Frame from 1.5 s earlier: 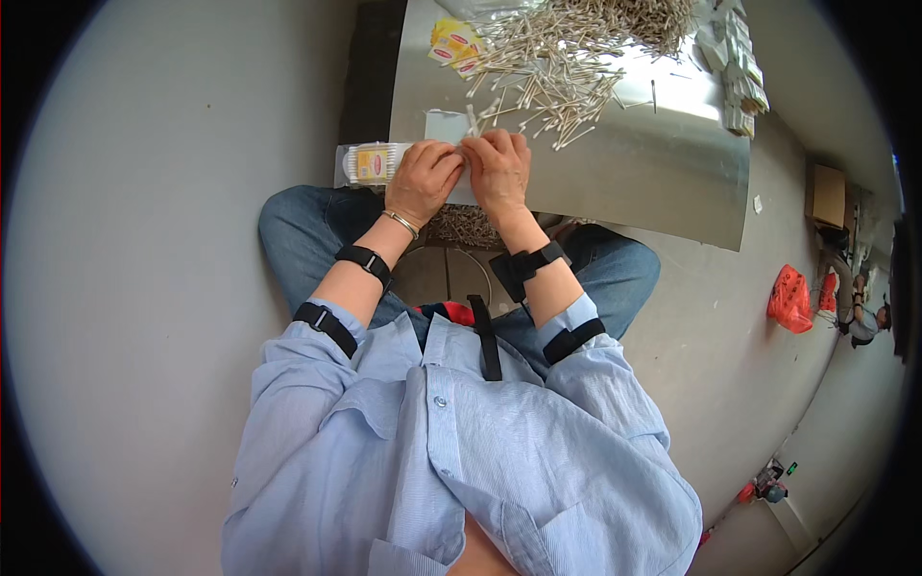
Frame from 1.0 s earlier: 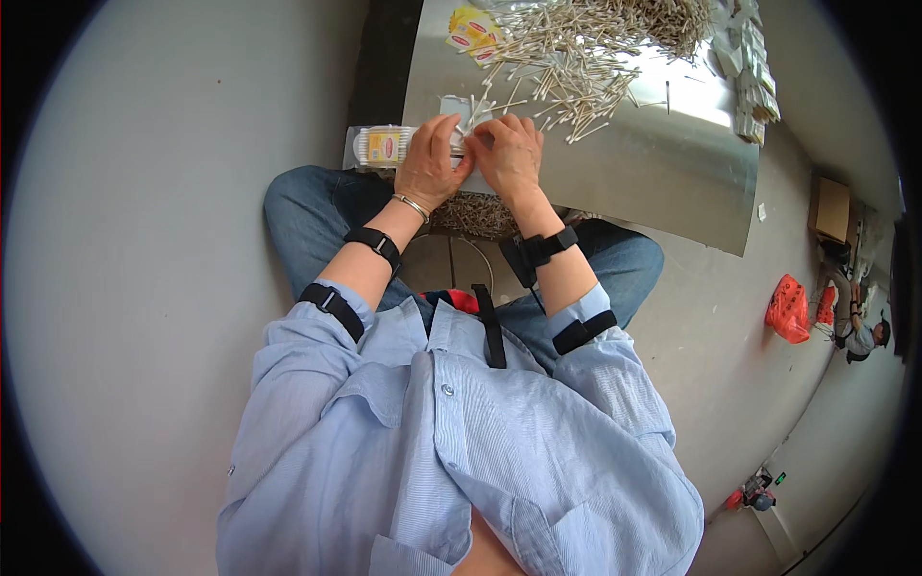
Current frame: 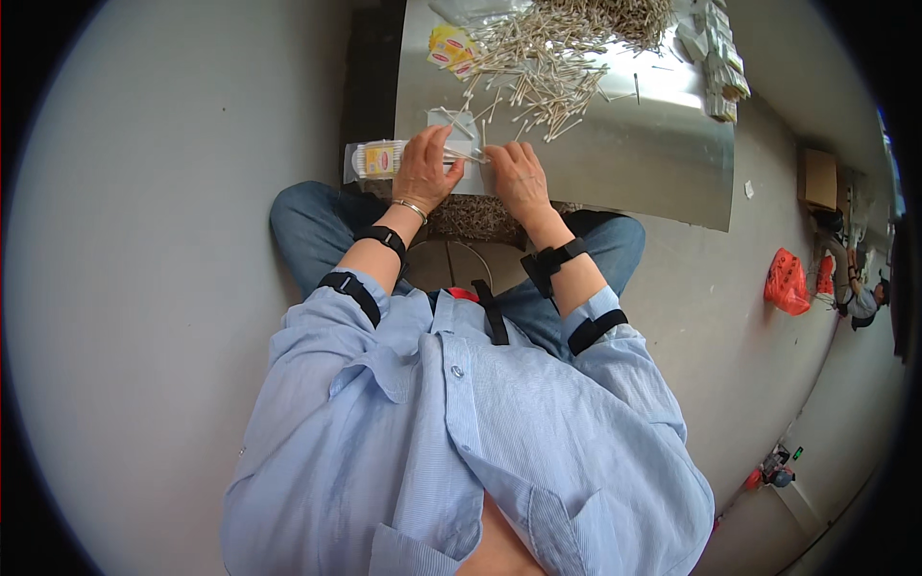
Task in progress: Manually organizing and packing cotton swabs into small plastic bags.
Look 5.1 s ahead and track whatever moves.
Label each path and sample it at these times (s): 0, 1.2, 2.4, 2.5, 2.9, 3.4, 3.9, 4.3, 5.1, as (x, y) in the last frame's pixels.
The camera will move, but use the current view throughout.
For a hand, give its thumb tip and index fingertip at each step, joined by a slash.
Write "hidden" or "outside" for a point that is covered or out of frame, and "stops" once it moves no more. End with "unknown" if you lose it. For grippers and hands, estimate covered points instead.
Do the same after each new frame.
left hand: (458, 163)/(449, 129) (456, 165)/(451, 133) (459, 168)/(457, 144) (458, 167)/(455, 147) (461, 163)/(462, 143) (462, 163)/(467, 146) (459, 162)/(462, 146) (462, 165)/(465, 154) (469, 166)/(469, 155)
right hand: (497, 167)/(489, 155) (476, 120)/(497, 120) (466, 127)/(471, 124) (456, 126)/(460, 123) (497, 141)/(497, 139) (508, 195)/(506, 192) (509, 190)/(512, 186) (532, 127)/(542, 125) (520, 123)/(524, 116)

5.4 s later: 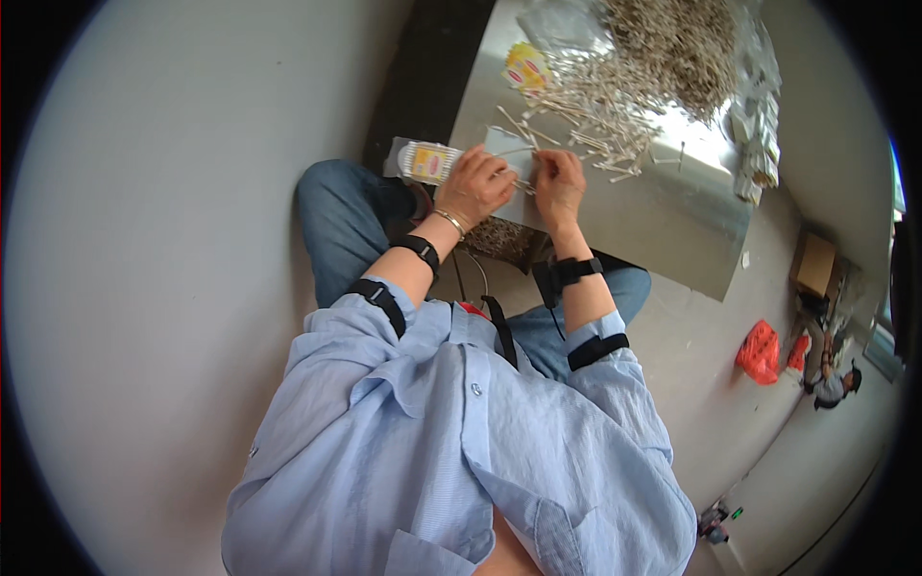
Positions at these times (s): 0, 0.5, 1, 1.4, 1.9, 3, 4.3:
bunch of wooden cotton swabs: (517, 183) (514, 182) (515, 177) (511, 180) (496, 179) (516, 177) (523, 142)
left hand: (508, 187)/(513, 177) (507, 183)/(512, 154) (505, 186)/(512, 158) (506, 189)/(515, 161) (496, 183)/(501, 152) (503, 185)/(508, 157) (518, 170)/(521, 144)
right hand: (544, 164)/(541, 157) (542, 165)/(542, 157) (538, 174)/(528, 166) (529, 142)/(535, 133) (508, 135)/(508, 129) (558, 185)/(560, 181) (506, 187)/(531, 148)

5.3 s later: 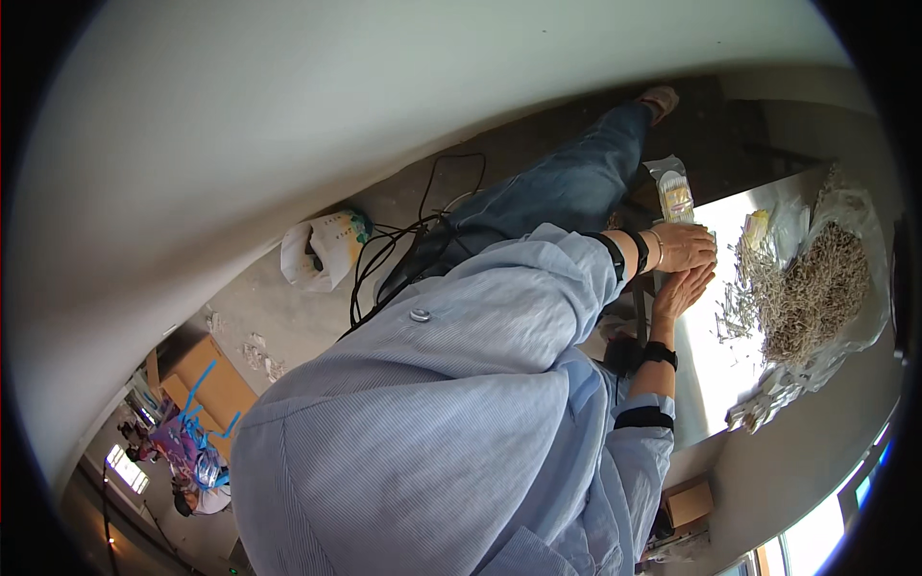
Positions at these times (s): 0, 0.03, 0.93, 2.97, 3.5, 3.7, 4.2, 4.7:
left hand: (698, 265)/(711, 259) (699, 265)/(712, 258) (689, 240)/(705, 222) unknown
right hand: (683, 267)/(709, 258) (684, 266)/(709, 257) (652, 246)/(691, 249) (660, 262)/(694, 258) (647, 254)/(684, 251) (664, 259)/(699, 259) (696, 304)/(709, 298) (697, 290)/(707, 279)

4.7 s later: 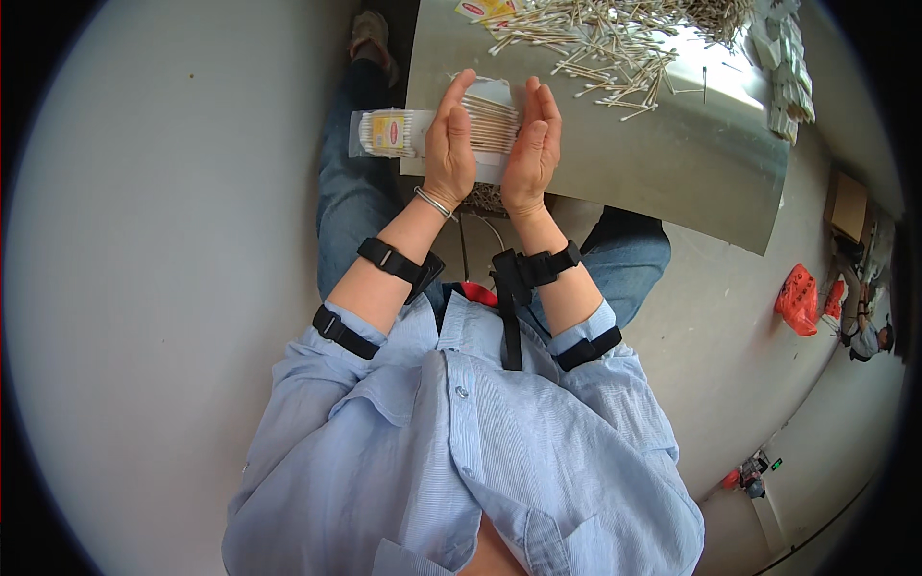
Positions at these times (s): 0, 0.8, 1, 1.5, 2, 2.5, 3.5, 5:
left hand: (454, 107)/(465, 74) (435, 96)/(456, 68) (424, 99)/(446, 70) unknown
right hand: (540, 123)/(543, 89) (511, 115)/(518, 94) (500, 130)/(500, 122) (497, 131)/(496, 93) (506, 136)/(518, 93) (499, 130)/(516, 86) (458, 169)/(492, 109) (531, 182)/(528, 177)

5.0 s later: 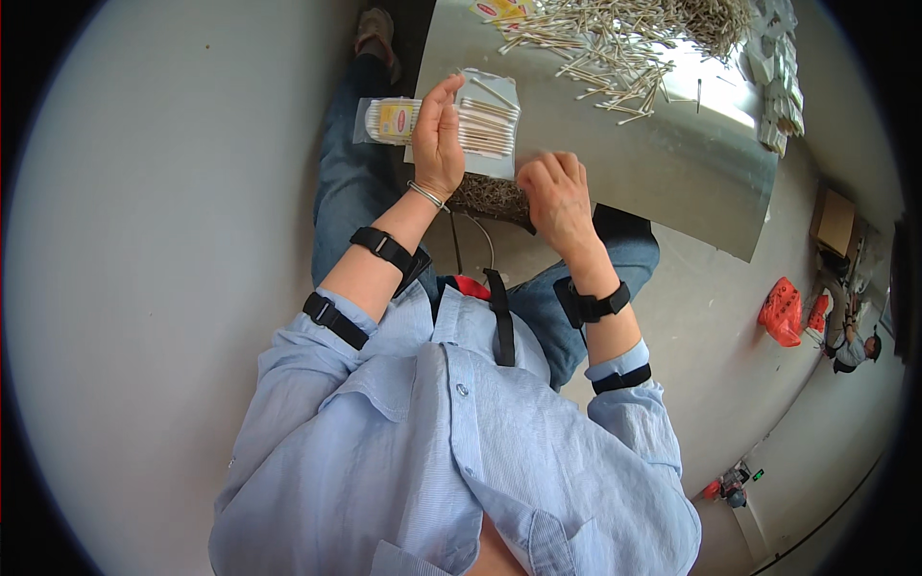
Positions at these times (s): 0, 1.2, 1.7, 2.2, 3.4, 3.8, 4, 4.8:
right hand: (529, 179)/(528, 174) (593, 107)/(598, 114) (520, 108)/(521, 102) (541, 104)/(542, 97) (527, 113)/(537, 83) (520, 113)/(526, 82) (485, 132)/(498, 92) (478, 138)/(485, 97)

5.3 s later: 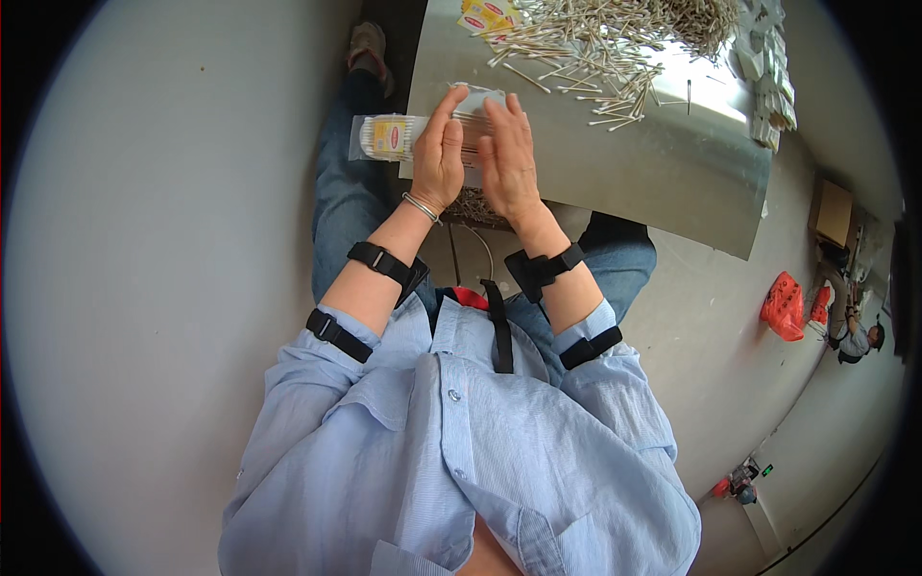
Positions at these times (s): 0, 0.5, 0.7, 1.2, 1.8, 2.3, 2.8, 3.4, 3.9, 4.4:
right hand: (476, 143)/(480, 105) (515, 121)/(510, 90) (494, 139)/(519, 96) (459, 170)/(486, 112) (474, 160)/(487, 109) (475, 160)/(488, 110) (475, 160)/(487, 110) (479, 162)/(487, 111) stops

